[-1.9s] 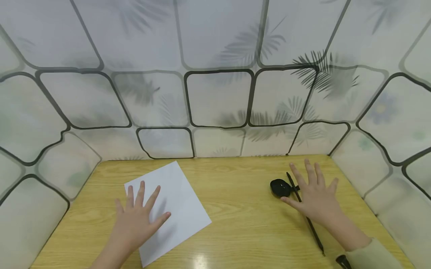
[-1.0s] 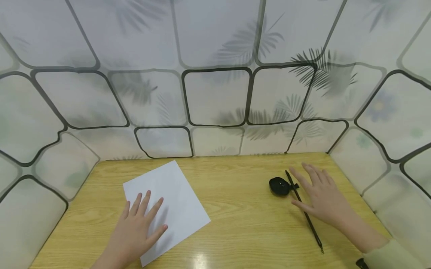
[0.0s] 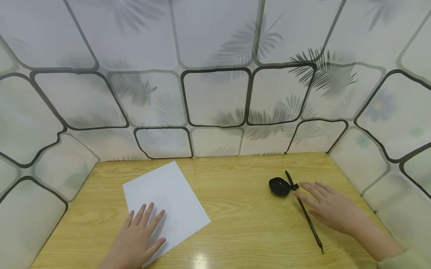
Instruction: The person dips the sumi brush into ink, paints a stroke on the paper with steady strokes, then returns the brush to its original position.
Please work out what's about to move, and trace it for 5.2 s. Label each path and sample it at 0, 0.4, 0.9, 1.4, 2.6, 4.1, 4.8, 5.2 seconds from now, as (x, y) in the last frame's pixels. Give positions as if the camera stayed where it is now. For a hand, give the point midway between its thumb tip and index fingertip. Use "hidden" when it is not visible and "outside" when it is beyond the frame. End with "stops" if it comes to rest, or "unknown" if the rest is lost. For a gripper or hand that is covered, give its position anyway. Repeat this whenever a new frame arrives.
white sheet of paper: (164, 207) (164, 207) (164, 207) (165, 208) (182, 208) (199, 209) (207, 208) (210, 208)
dark sumi brush: (303, 209) (303, 209) (303, 209) (303, 209) (302, 209) (302, 208) (302, 202) (302, 197)
left hand: (165, 225) (165, 227) (165, 230) (165, 230) (179, 229) (195, 227) (201, 225) unknown
right hand: (299, 202) (304, 204) (303, 206) (301, 205) (299, 204) (299, 205) (302, 197) (302, 192)

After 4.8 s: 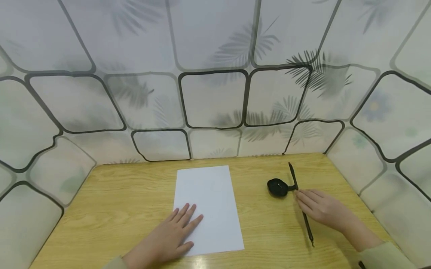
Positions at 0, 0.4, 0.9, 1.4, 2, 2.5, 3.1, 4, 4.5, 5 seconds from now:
white sheet of paper: (205, 210) (209, 210) (213, 210) (214, 209) (219, 207) stops
dark sumi brush: (300, 203) (300, 197) (301, 192) (307, 188) (317, 178) (316, 175) stops
right hand: (300, 198) (300, 192) (301, 185) (300, 181) (305, 175) stops

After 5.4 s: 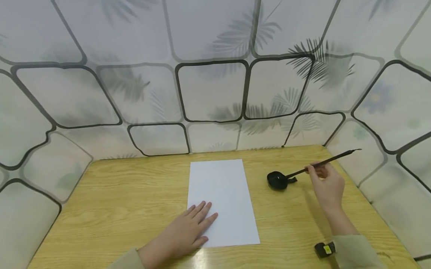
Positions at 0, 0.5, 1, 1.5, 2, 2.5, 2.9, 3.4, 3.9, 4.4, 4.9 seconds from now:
dark sumi brush: (318, 165) (316, 165) (322, 165) (328, 165) (326, 164) (332, 166) (329, 166) (333, 166) (326, 164) (332, 164) (327, 163)
right hand: (308, 166) (306, 167) (315, 165) (320, 164) (318, 164) (323, 165) (320, 165) (323, 164) (317, 163) (322, 163) (318, 162)

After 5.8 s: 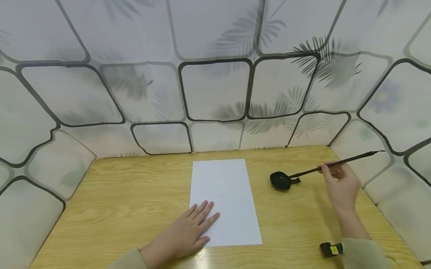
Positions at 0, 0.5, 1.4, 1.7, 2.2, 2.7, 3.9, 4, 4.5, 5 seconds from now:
dark sumi brush: (332, 164) (338, 165) (332, 159) (325, 158) (312, 155) (299, 155) (262, 161) (259, 162) (248, 165) (240, 169)
right hand: (322, 164) (328, 165) (321, 158) (315, 156) (303, 154) (290, 154) (256, 161) (252, 162) (241, 165) (234, 170)

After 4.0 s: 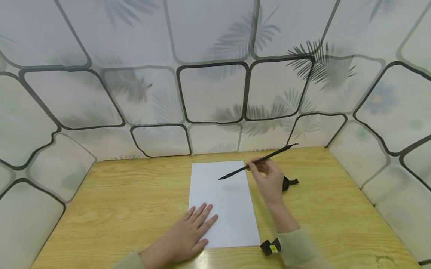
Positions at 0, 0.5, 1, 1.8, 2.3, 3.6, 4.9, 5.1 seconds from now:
dark sumi brush: (256, 162) (246, 166) (238, 170) (232, 172) (231, 174) (231, 175) (238, 173) (240, 172)
right hand: (250, 163) (239, 166) (232, 171) (226, 172) (225, 174) (227, 176) (234, 173) (236, 173)

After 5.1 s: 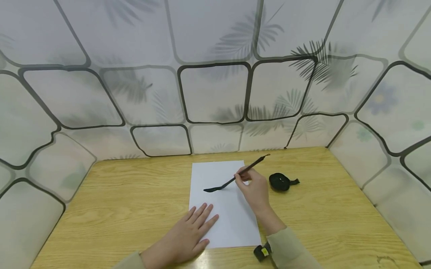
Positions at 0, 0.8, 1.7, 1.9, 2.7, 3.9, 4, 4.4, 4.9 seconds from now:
dark sumi brush: (241, 173) (251, 172) (261, 173) stops
right hand: (236, 174) (245, 173) (255, 175) stops

